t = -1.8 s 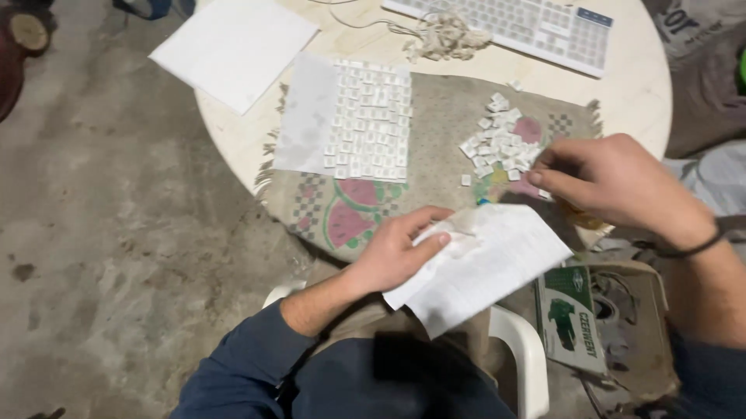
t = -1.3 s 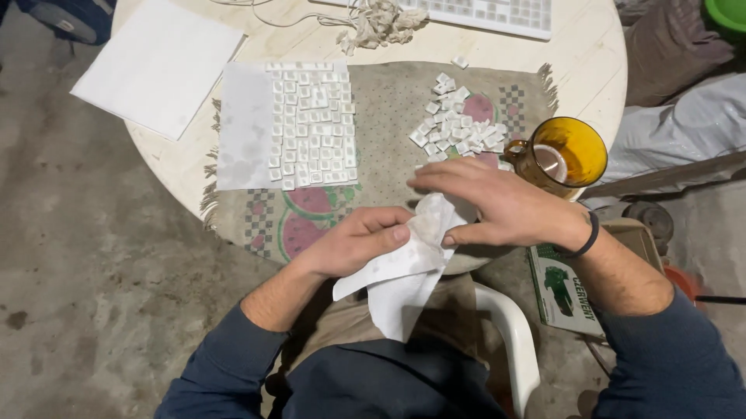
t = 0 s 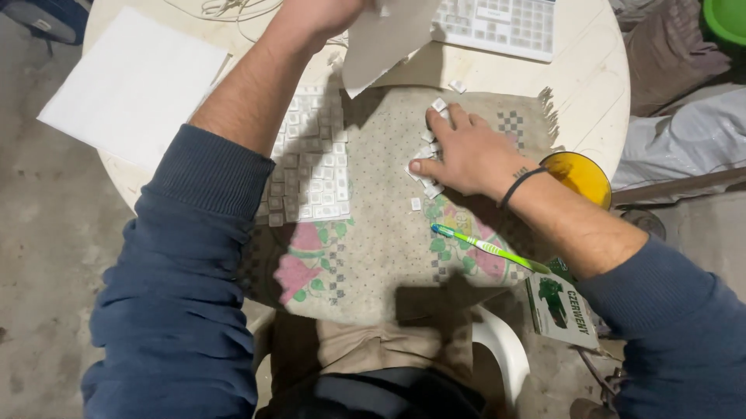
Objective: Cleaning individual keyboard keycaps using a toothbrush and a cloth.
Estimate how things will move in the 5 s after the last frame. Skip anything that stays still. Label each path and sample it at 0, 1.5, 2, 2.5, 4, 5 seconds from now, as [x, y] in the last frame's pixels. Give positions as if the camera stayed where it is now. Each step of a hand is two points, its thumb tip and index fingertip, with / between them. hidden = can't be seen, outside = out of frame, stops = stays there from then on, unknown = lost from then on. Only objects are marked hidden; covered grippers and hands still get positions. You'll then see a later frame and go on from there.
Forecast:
stained white paper towel: [387, 37] [162, 200] [136, 172] [145, 151] [136, 212] [136, 212]
left hand: [385, 5]/[381, 11] [92, 190]/[94, 178] [90, 145]/[88, 117] [75, 129]/[31, 100] [220, 331]/[226, 307] [362, 383]/[374, 368]
right hand: [413, 170]/[434, 111] [402, 300]/[382, 263] [419, 294]/[414, 280] [415, 287]/[411, 273] [463, 240]/[464, 221] [445, 184]/[440, 160]

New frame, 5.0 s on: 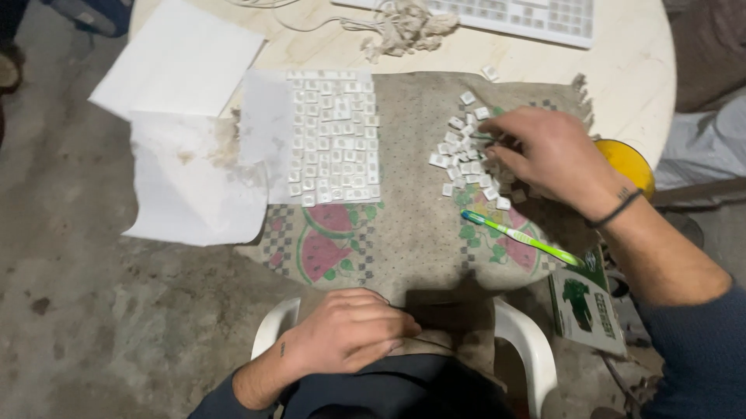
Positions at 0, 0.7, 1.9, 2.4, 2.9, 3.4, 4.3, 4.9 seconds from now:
green toothbrush: [521, 237] [521, 237] [668, 177] [610, 185] [605, 174] [668, 203] [450, 276] [451, 279]
white keycap: hidden [330, 336] [410, 291] [411, 285] [417, 294] [419, 284] [406, 254] [413, 259]
left hand: [399, 345]/[411, 331] [331, 336]/[346, 317] [407, 304]/[412, 281] [410, 298]/[417, 277] [416, 301]/[420, 286] [415, 287]/[418, 278] [404, 255]/[409, 247] [409, 260]/[415, 253]
right hand: [488, 158]/[485, 135] [329, 364]/[318, 358] [691, 194]/[697, 187] [642, 172]/[639, 153] [642, 171]/[646, 156] [675, 227]/[683, 205] [461, 293]/[459, 270] [460, 291]/[461, 270]

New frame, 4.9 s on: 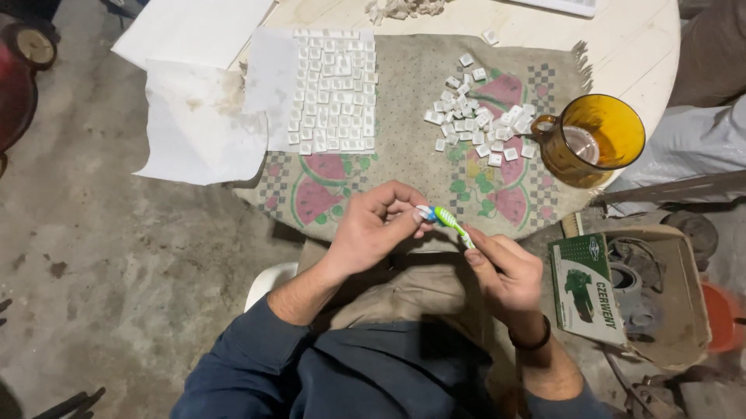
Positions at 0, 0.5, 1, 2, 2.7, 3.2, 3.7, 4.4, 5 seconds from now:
green toothbrush: [459, 232] [452, 228] [456, 231] [442, 235] [473, 248] [462, 249] [445, 253] [466, 247] [457, 230]
white keycap: [422, 212] [420, 209] [422, 210] [429, 223] [431, 233] [423, 237] [430, 236] [422, 235] [427, 209]
left hand: [419, 212]/[425, 207] [420, 210]/[428, 203] [423, 220]/[434, 192] [420, 232]/[438, 192] [431, 242]/[442, 206] [429, 244]/[439, 228] [429, 245]/[431, 226] [429, 247]/[431, 230] [427, 217]/[437, 207]
right hand: [468, 247]/[469, 225] [460, 245]/[463, 223] [464, 247]/[467, 224] [460, 244]/[460, 226] [485, 256]/[488, 240] [476, 257]/[477, 239] [468, 258]/[466, 241] [486, 254]/[484, 236] [457, 253]/[465, 228]

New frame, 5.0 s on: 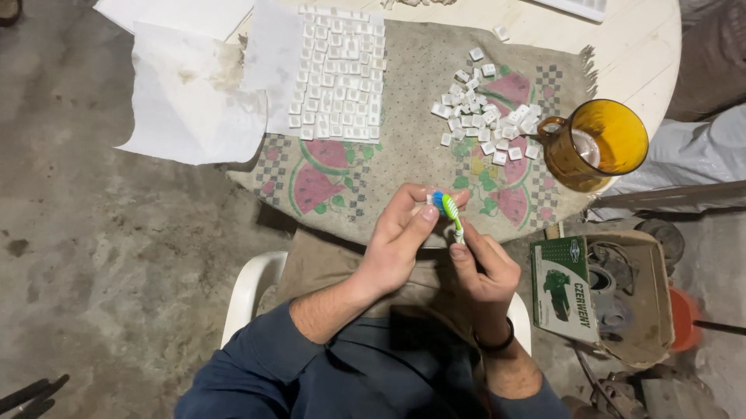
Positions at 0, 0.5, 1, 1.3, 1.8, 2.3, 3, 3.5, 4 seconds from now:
green toothbrush: [456, 223] [457, 234] [465, 230] [461, 228] [494, 246] [459, 240] [451, 249] [451, 253] [457, 249]
white keycap: [430, 200] [435, 205] [441, 208] [433, 210] [436, 212] [438, 220] [433, 218] [437, 223] [437, 224]
left hand: [430, 209]/[440, 199] [432, 215]/[440, 206] [434, 219]/[444, 204] [429, 218]/[437, 205] [424, 217]/[441, 207] [433, 220]/[452, 212] [432, 223]/[448, 214] [430, 222]/[449, 221] [431, 224]/[451, 223]
right hand: [455, 246]/[465, 222] [455, 251]/[466, 230] [460, 246]/[472, 226] [465, 245]/[476, 226] [486, 256]/[497, 239] [458, 255]/[465, 234] [447, 271]/[448, 252] [448, 274]/[448, 257] [451, 268]/[453, 251]

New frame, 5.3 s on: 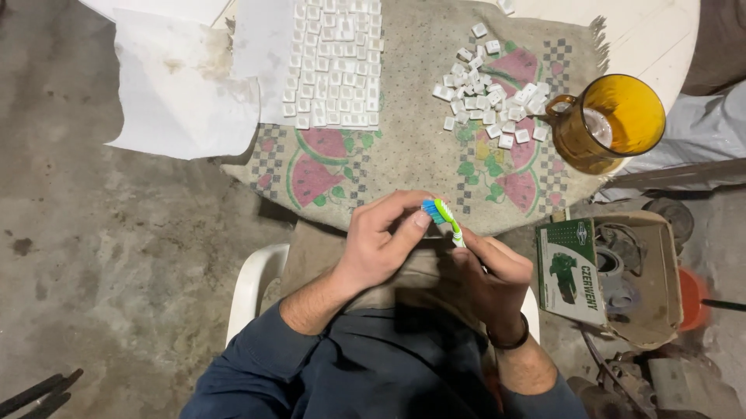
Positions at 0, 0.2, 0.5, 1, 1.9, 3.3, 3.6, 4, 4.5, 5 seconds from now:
green toothbrush: [453, 226] [451, 226] [451, 228] [448, 242] [442, 232] [439, 243] [447, 236] [456, 236] [443, 237] [433, 231]
white keycap: [423, 211] [418, 205] [418, 207] [428, 222] [411, 206] [410, 238] [411, 236] [416, 232] [410, 218] [403, 218]
left hand: [424, 213]/[434, 199] [420, 212]/[431, 197] [417, 212]/[430, 201] [418, 230]/[446, 220] [417, 213]/[430, 203] [412, 243]/[403, 255] [410, 245]/[401, 265] [421, 243]/[416, 252] [421, 222]/[433, 223] [402, 219]/[430, 206]
right hand: [458, 246]/[461, 224] [455, 247]/[458, 225] [458, 251]/[459, 230] [462, 253]/[463, 236] [444, 256]/[450, 232] [447, 259]/[451, 236] [457, 249]/[458, 226] [469, 241]/[471, 221] [453, 253]/[460, 234] [439, 253]/[446, 231]

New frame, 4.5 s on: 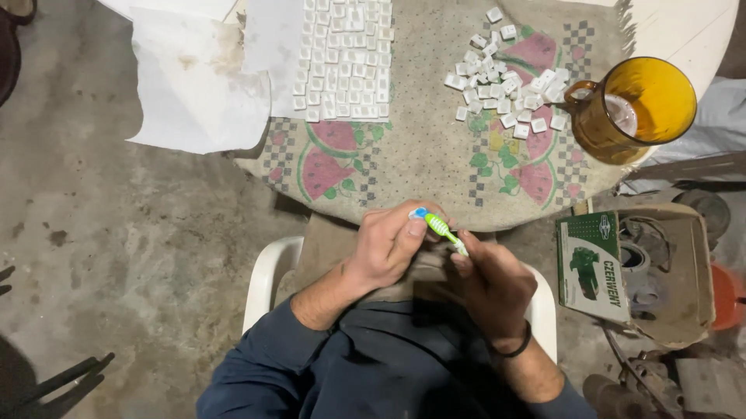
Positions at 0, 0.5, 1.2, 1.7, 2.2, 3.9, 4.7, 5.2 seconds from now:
green toothbrush: [449, 235] [437, 230] [426, 238] [418, 236] [429, 234] hidden [566, 115] hidden
white keycap: [415, 215] [407, 216] [400, 202] [396, 201] [399, 204] [226, 109] hidden hidden
left hand: [425, 219]/[439, 221] [405, 217]/[435, 204] [391, 202]/[436, 197] [389, 204]/[432, 186] [392, 203]/[430, 189] [220, 106]/[217, 97] [241, 110]/[242, 76] [240, 98]/[232, 84]
right hand: [459, 251]/[467, 231] [445, 250]/[452, 229] [439, 251]/[447, 232] [439, 248]/[448, 229] [446, 247]/[452, 227] [595, 152]/[595, 138] [341, 146]/[349, 134] [296, 133]/[307, 123]

